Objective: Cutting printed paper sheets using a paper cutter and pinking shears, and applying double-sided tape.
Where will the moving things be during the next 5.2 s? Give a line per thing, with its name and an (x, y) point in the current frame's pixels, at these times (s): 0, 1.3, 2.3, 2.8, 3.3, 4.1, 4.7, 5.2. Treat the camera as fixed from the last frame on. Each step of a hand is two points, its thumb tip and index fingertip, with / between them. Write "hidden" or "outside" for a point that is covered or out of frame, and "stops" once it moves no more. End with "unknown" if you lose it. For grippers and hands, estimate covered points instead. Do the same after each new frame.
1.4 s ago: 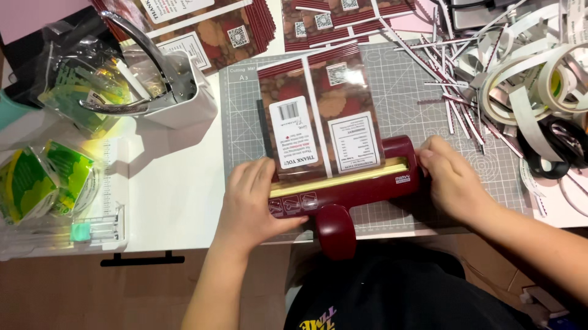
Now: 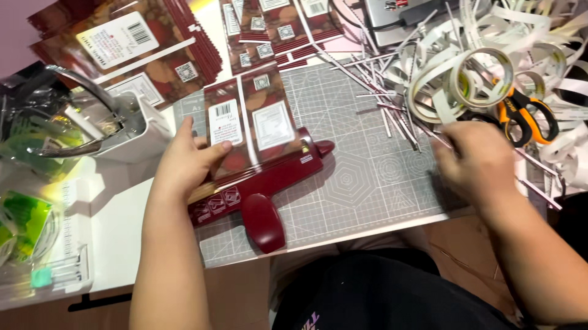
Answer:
maroon paper crimper: (259, 186) (277, 214) stops
crimped printed paper packet: (250, 119) (265, 125) (286, 111) (295, 118) (298, 118) (316, 117) (294, 138) (321, 158)
black-handled pinking shears: (478, 121) (484, 131) (458, 178) (421, 202) (421, 204) (410, 199) (432, 205) (455, 200)
left hand: (226, 144)/(185, 117) (292, 168)/(306, 143) (333, 152)/(318, 122) (350, 156)/(341, 132) (349, 164)/(332, 129) (345, 172)/(358, 141) (351, 172)/(355, 161) (365, 184)/(368, 175)
right hand: (436, 142)/(444, 129) (493, 137)/(478, 134) (503, 228)/(417, 183) (457, 247)/(405, 220) (449, 252)/(401, 231) (412, 246)/(406, 232) (471, 252)/(408, 215) (497, 260)/(404, 206)

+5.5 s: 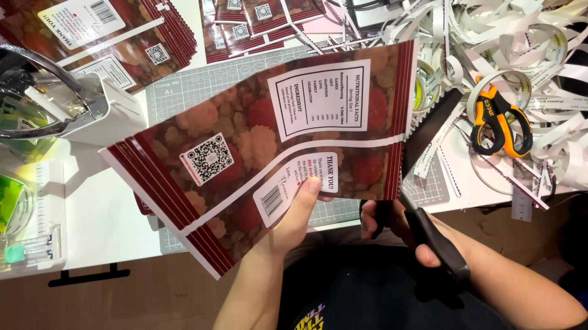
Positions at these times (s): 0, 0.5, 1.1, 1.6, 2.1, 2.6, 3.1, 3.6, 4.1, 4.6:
crimped printed paper packet: (276, 151) (277, 156) (282, 157) (282, 157) (283, 159) (299, 164) (300, 166) (301, 169) stops
black-handled pinking shears: (409, 202) (410, 207) (408, 206) (405, 201) (405, 196) (423, 204) (422, 204) (419, 204) stops
left hand: (319, 172)/(326, 162) (320, 175)/(327, 164) (322, 181)/(331, 153) (322, 183)/(333, 158) (325, 188)/(323, 166) (333, 184)/(329, 180) (337, 199)/(324, 174) (333, 196)/(323, 165) (333, 197)/(323, 167) (330, 188)/(336, 181)
right hand: (425, 266)/(364, 211) (403, 269)/(361, 225) (413, 258)/(377, 229) (399, 248)/(383, 236) (386, 236)/(388, 232) (426, 261)/(373, 213) (421, 257)/(371, 210) (423, 255)/(388, 226) (418, 254)/(391, 238) (407, 247)/(387, 225)

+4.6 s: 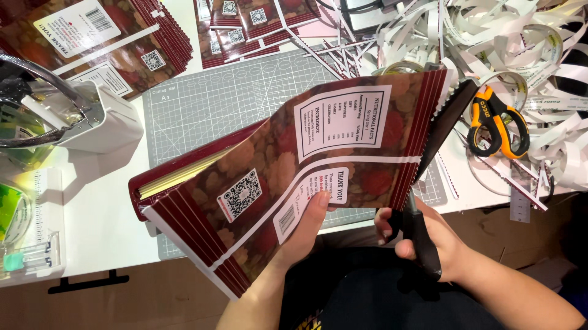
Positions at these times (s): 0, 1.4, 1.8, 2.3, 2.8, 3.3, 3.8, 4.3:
crimped printed paper packet: (299, 174) (328, 218) (326, 228) (310, 172) (221, 136) (238, 136) (237, 147) (240, 148)
black-handled pinking shears: (412, 206) (433, 111) (427, 113) (442, 107) (393, 196) (377, 209) (379, 213) (381, 215)
left hand: (326, 191)/(332, 184) (308, 199)/(334, 151) (293, 207)/(335, 158) (351, 224)/(361, 209) (290, 168)/(299, 149) (304, 173)/(304, 165) (309, 178)/(299, 154) (311, 181)/(295, 153)
right hand: (404, 249)/(385, 226) (404, 177)/(406, 151) (395, 184)/(394, 159) (391, 166)/(396, 148) (385, 216)/(357, 206) (408, 281)/(363, 241) (424, 295)/(357, 224) (426, 298)/(359, 232)

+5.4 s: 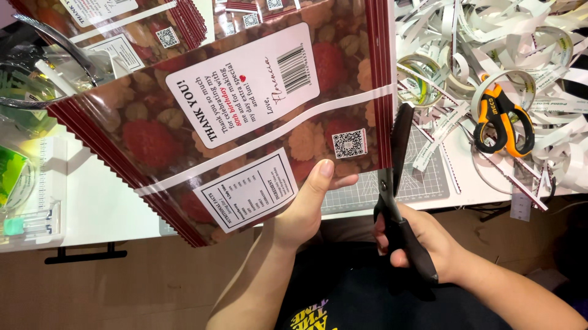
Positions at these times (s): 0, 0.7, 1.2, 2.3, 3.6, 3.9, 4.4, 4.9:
crimped printed paper packet: (248, 128) (267, 134) (286, 149) (304, 155) (299, 166) (316, 175) (319, 177) (316, 173)
black-handled pinking shears: (391, 202) (394, 204) (422, 201) (422, 205) (427, 201) (437, 199) (441, 199) (433, 199)
left hand: (328, 161)/(324, 143) (343, 164)/(351, 146) (349, 181)/(363, 187) (365, 187)/(391, 188) (356, 195)/(374, 191) (358, 204)/(357, 171) (365, 202)/(384, 196) (362, 202)/(377, 210)
right hand: (396, 260)/(383, 236) (412, 274)/(371, 230) (434, 269)/(374, 210) (422, 258)/(386, 225) (435, 265)/(372, 190) (432, 244)/(375, 182) (438, 248)/(376, 186) (422, 243)/(394, 235)

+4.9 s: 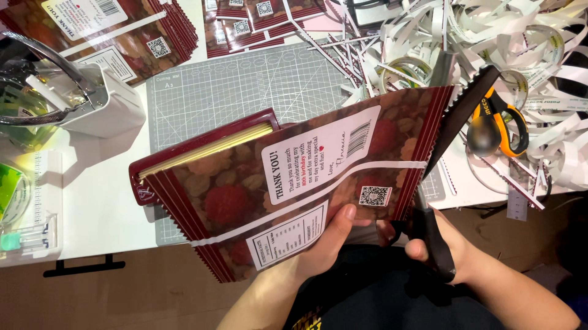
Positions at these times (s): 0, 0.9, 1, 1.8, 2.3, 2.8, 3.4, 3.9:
maroon paper crimper: (207, 147) (207, 147) (207, 147) (182, 167) (199, 161) (155, 171) (113, 169) (117, 170)
crimped printed paper packet: (301, 183) (238, 149) (238, 145) (185, 19) (104, 19) (92, 38) stops
black-handled pinking shears: (423, 204) (449, 116) (446, 123) (446, 115) stops
folded printed sheet with white inside: hidden hidden hidden outside outside outside outside (215, 142)
left hand: (351, 209)/(368, 216) (292, 183)/(282, 149) (284, 180)/(274, 147) (260, 153)/(220, 102) (252, 175)/(225, 119) (200, 161)/(168, 117) (169, 154)/(133, 121) (296, 223)/(280, 163)
right hand: (413, 249)/(388, 239) (462, 160)/(471, 140) (457, 156)/(468, 138) (256, 30)/(252, 6) (169, 19)/(165, 7) (220, 40)/outside (253, 22)/(265, 23) (278, 216)/(274, 207)

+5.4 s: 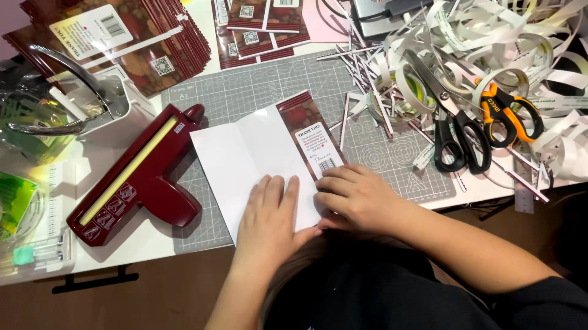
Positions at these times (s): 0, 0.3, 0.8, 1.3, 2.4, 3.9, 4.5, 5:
folded printed sheet with white inside: (271, 170) (271, 160) (270, 163) (305, 142) (300, 129) (274, 131) stops
double-sided tape roll with green-yellow core: (415, 90) (415, 90) (415, 90) (415, 90) (394, 71) (359, 125) (349, 136) (372, 147)
left hand: (319, 231)/(295, 179) (320, 228)/(293, 179) (318, 228)/(293, 180) (361, 203)/(337, 157) (353, 186)/(349, 151) (338, 162)/(325, 142) (336, 162)/(319, 151) (352, 184)/(344, 162)
right hand: (315, 223)/(320, 198) (318, 220)/(317, 204) (325, 213)/(324, 203) (409, 156)/(401, 147) (390, 79)/(396, 85) (368, 165)/(372, 150) (348, 213)/(360, 176) (368, 162)/(354, 150)

